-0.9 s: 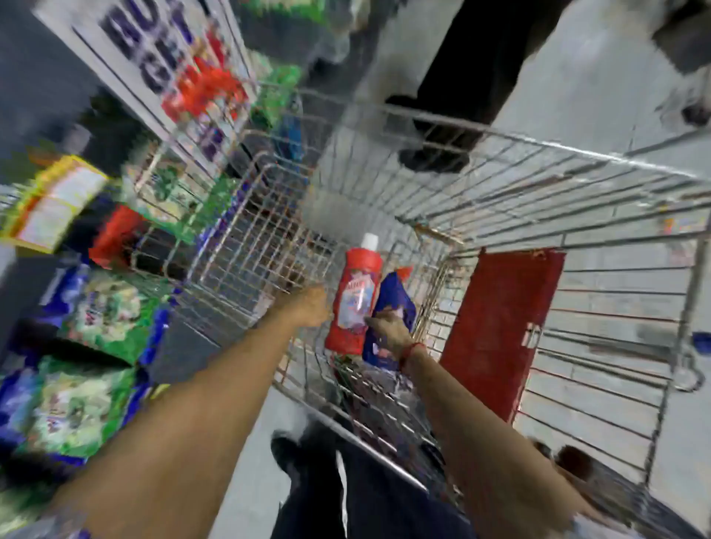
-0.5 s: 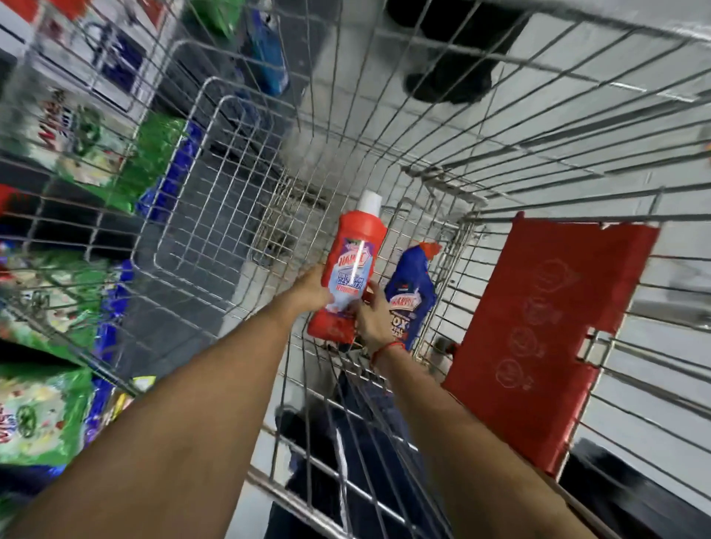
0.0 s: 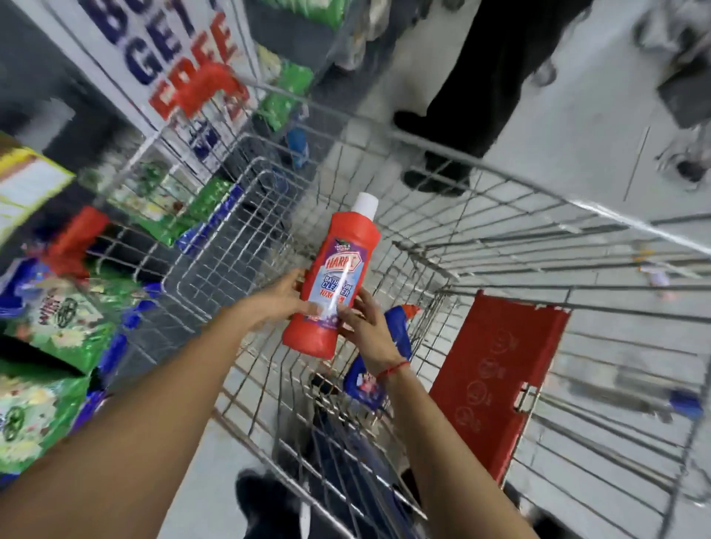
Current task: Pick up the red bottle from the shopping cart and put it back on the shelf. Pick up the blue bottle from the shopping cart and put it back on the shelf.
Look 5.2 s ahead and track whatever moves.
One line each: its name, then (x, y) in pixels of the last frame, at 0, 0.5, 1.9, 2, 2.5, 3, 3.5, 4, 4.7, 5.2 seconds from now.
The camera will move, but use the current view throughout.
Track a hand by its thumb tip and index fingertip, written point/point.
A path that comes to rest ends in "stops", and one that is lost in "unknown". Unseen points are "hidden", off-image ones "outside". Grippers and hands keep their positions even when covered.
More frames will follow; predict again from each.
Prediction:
red Harpic bottle with white cap: (334, 278) outside hidden hidden hidden hidden hidden hidden hidden hidden
blue Harpic bottle with orange cap: (381, 353) (381, 353) (381, 353) (381, 353) (381, 353) (377, 360) (379, 353) (361, 313) outside outside
left hand: (322, 313)/(312, 274) outside unknown
right hand: (339, 307)/(344, 286) outside unknown

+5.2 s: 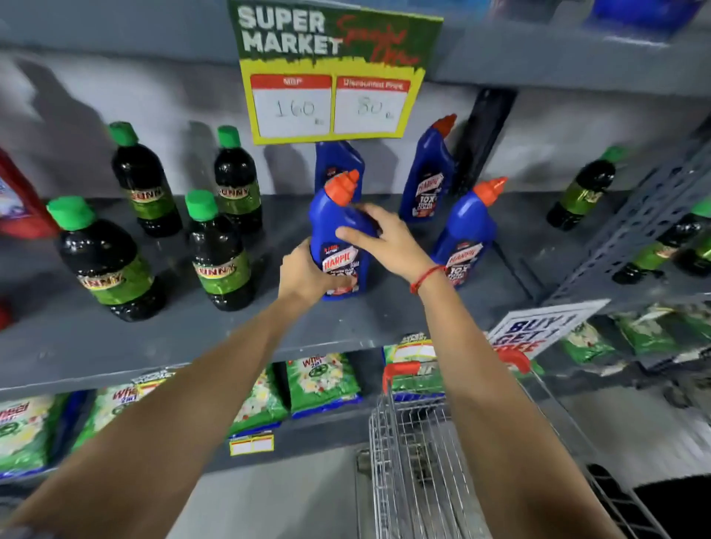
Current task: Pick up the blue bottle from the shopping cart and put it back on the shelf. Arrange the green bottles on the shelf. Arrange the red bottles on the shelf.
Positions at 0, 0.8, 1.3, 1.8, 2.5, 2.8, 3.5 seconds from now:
blue Harpic bottle with orange cap: (339, 239) (343, 246) (344, 246) (352, 254) stops
blue Harpic bottle with orange cap: (465, 237) (463, 242) (459, 238) (439, 255) (439, 255) (439, 255) hidden
left hand: (354, 282)/(332, 251) (344, 303)/(332, 277) (343, 304)/(332, 277) (172, 331)/(132, 326) (151, 315)/(111, 285) outside outside
right hand: (337, 233)/(342, 210) (419, 285)/(479, 261) (415, 278)/(467, 257) (270, 324)/(291, 300) (211, 308)/(247, 272) (142, 337)/(145, 318) outside

